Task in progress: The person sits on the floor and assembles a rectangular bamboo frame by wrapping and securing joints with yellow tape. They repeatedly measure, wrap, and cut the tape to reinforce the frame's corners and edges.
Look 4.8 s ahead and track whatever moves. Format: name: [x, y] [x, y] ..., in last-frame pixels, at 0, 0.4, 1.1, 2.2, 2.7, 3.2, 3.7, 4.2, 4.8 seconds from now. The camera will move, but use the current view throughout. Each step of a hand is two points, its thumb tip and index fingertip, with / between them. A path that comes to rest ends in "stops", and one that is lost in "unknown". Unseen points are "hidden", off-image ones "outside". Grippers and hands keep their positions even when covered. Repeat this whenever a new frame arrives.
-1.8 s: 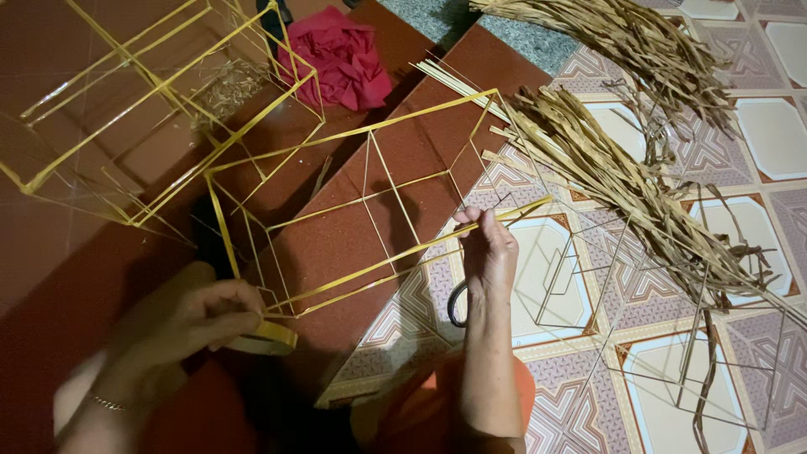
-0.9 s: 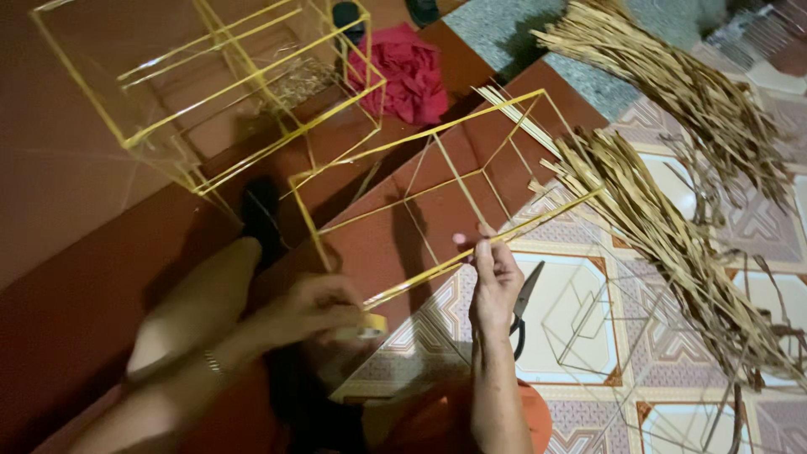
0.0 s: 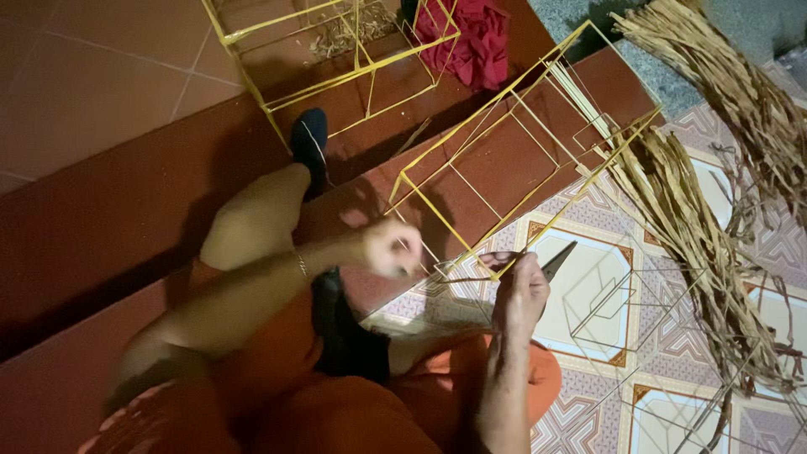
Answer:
narrow bamboo frame with yellow tape: [520, 164] [518, 169] [510, 177] [607, 112] [616, 113] stops
roll of yellow tape: [401, 256] [397, 244] [390, 221] [465, 250] [531, 250] [541, 259] [592, 223] [645, 184] [619, 173]
left hand: [412, 264]/[409, 261] [391, 218]/[382, 217] [421, 193]/[421, 189] [478, 248]/[487, 239] [541, 256]/[555, 250] [558, 281]/[578, 253] [604, 238]/[610, 234] [679, 197]/[672, 195] [634, 155]/[627, 165]
right hand: [531, 256]/[500, 257] [454, 276]/[456, 268] [475, 304]/[466, 296] [774, 142]/[713, 130] [590, 280]/[596, 262] [587, 265]/[586, 264] [703, 233]/[701, 238] [719, 205]/[713, 210] [716, 210]/[756, 212]

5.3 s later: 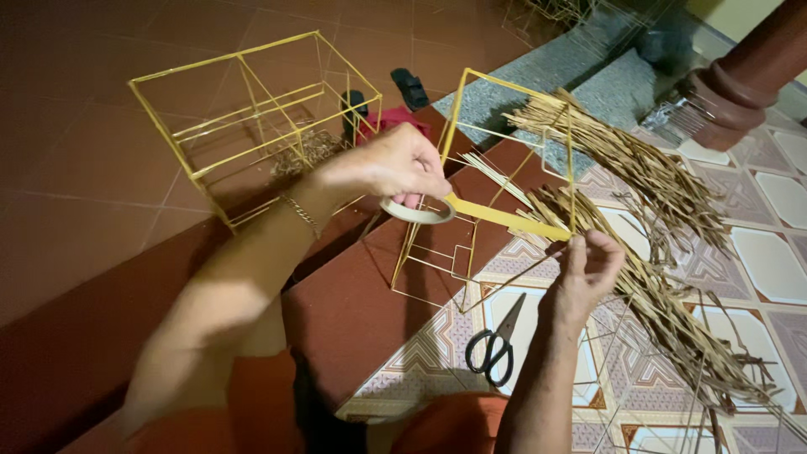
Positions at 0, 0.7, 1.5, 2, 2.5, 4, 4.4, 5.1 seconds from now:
narrow bamboo frame with yellow tape: [489, 187] [486, 187] [487, 185] [479, 192] [478, 191] [479, 193] [483, 190] [472, 195]
roll of yellow tape: [419, 207] [396, 188] [384, 179] hidden hidden hidden hidden hidden
left hand: [440, 191]/[432, 194] [428, 193]/[423, 180] [437, 199]/[438, 196] [485, 245]/[478, 242] [489, 254]/[474, 248] [479, 257]/[479, 243] [461, 247]/[477, 223] [457, 249]/[449, 243]
right hand: [576, 237]/[592, 236] [574, 242]/[573, 238] [559, 233]/[569, 220] [567, 243]/[592, 224] [554, 221]/[522, 218] [541, 222]/[529, 212] [494, 301]/[487, 304] [484, 345]/[506, 347]

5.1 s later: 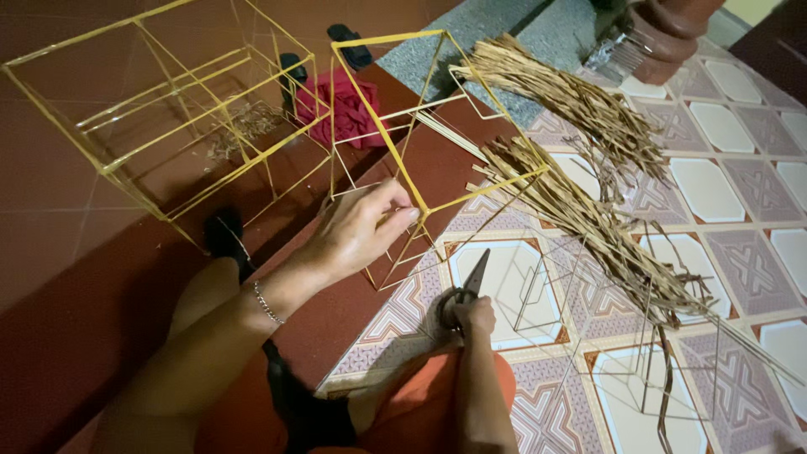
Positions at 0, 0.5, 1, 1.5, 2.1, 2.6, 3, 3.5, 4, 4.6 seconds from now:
roll of yellow tape: hidden [390, 220] [386, 222] [386, 227] [387, 230] [379, 241] [377, 239] [387, 236] [377, 235] [355, 161]
black-handled scissors: [464, 298] [505, 302] [436, 335] [435, 311] [433, 290] [509, 287] [473, 294] [470, 303] stops
left hand: [417, 212]/[409, 206] [414, 215]/[412, 207] [410, 216]/[407, 210] [411, 223]/[411, 220] [408, 225]/[405, 225] [385, 226]/[388, 224] [382, 230]/[388, 226] [393, 224]/[400, 221] [392, 233]/[395, 217] [359, 148]/[368, 112]
right hand: [457, 303]/[479, 302] [532, 327]/[503, 293] [493, 349]/[443, 301] [471, 318]/[442, 285] [463, 299]/[429, 265] [504, 275]/[518, 268] [466, 294]/[482, 294] [464, 258]/[467, 247] [410, 228]/[416, 228] [482, 115]/[484, 121]

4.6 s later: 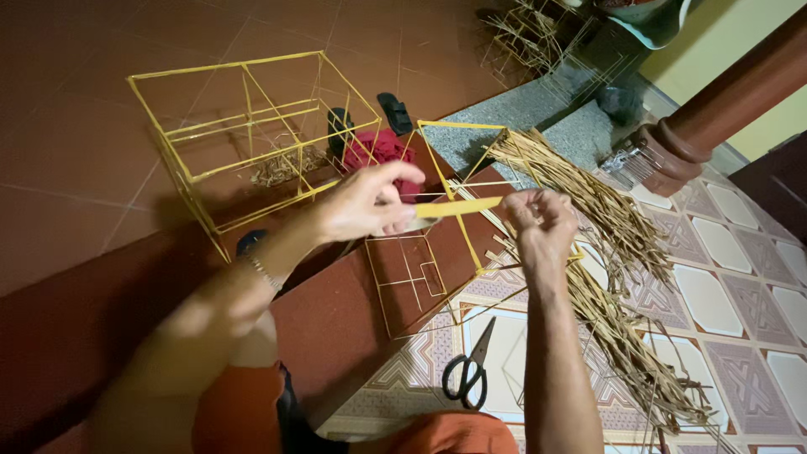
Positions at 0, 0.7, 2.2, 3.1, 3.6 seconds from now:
roll of yellow tape: [401, 221] [402, 197] hidden hidden hidden
left hand: [409, 211]/[418, 182] [442, 180]/[425, 164] [440, 181]/[438, 187] [437, 191]/[429, 189] [452, 188]/[435, 183]
right hand: [511, 200]/[511, 205] [522, 182]/[528, 181] [501, 181]/[510, 181] [504, 184]/[509, 174] [605, 295]/[604, 298]

